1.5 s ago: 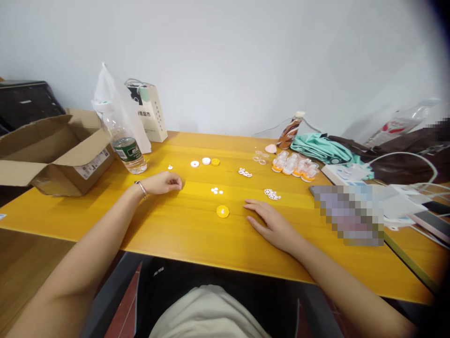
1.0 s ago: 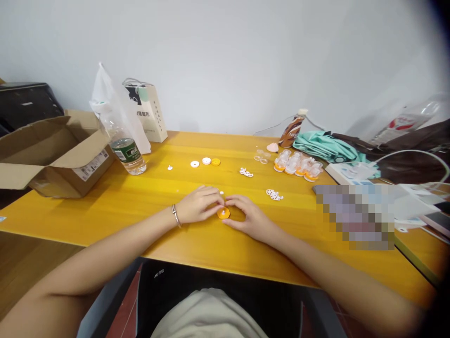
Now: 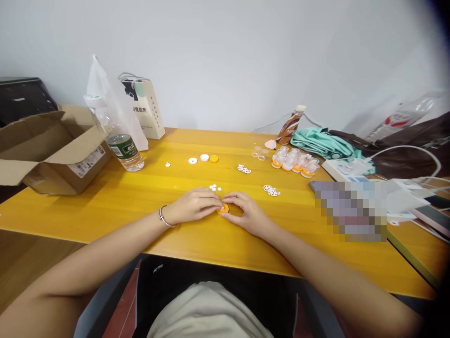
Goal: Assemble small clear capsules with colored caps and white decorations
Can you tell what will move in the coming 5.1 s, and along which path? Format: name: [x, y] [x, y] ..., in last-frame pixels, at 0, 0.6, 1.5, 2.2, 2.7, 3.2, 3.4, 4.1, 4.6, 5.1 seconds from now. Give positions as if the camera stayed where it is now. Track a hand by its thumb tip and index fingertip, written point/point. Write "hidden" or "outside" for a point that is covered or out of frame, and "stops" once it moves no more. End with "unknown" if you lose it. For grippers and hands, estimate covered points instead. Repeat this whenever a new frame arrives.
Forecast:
small white disc: [211, 187] [211, 187] [211, 187] [211, 187] [211, 187] [210, 192] [212, 194] [216, 201] [220, 207] [219, 208]
left hand: [217, 210]/[224, 209] [216, 211]/[225, 208] [215, 215]/[224, 210] [209, 188]/[213, 183] [210, 189]/[210, 190] [210, 191]/[209, 192] [210, 190]/[210, 191] [217, 213]/[220, 213] [215, 192]/[213, 185] [216, 193]/[217, 195]
right hand: [224, 213]/[221, 203] [227, 211]/[225, 206] [227, 213]/[222, 213] [227, 213]/[224, 208] unknown

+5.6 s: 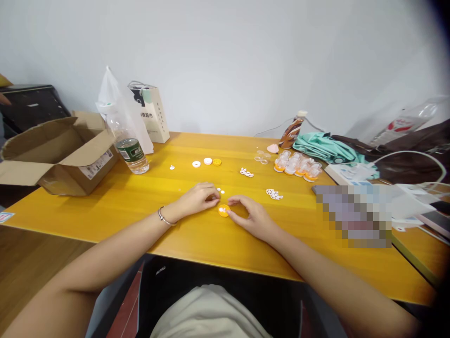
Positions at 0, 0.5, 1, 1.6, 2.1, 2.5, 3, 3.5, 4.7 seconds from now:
orange round cap base: [224, 210] [224, 211] [224, 211] [224, 211] [224, 211] [225, 210] [227, 210] [229, 203] [230, 201]
small white disc: [219, 198] hidden hidden hidden hidden [228, 213] [229, 213] [231, 200] [232, 198]
left hand: [218, 200]/[219, 201] [216, 197]/[218, 198] [227, 208]/[230, 204] [225, 218]/[226, 207] [225, 218]/[228, 207] [224, 217]/[229, 206] [224, 213]/[233, 205] [226, 203]/[227, 197] [208, 162]/[210, 160]
right hand: [230, 212]/[229, 203] [231, 210]/[229, 202] [232, 208]/[229, 203] [232, 212]/[227, 213] [233, 214]/[227, 215] [234, 213]/[228, 214] [231, 209]/[231, 202] [232, 206]/[230, 198] [231, 209]/[230, 195]

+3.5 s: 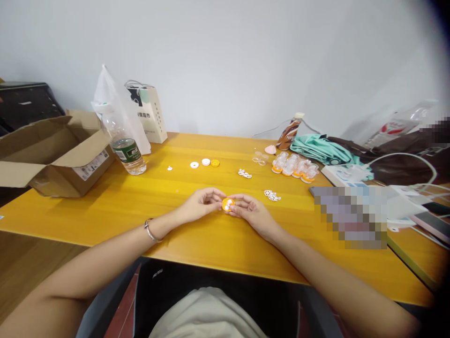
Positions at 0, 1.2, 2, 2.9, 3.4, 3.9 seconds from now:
white round cap: [206, 161] [206, 162] [223, 188] [228, 196] [228, 201] [228, 205]
left hand: [224, 204]/[226, 198] [206, 163]/[208, 161] [220, 190]/[226, 183] [226, 201]/[231, 184] [228, 206]/[235, 196] [229, 210]/[234, 201]

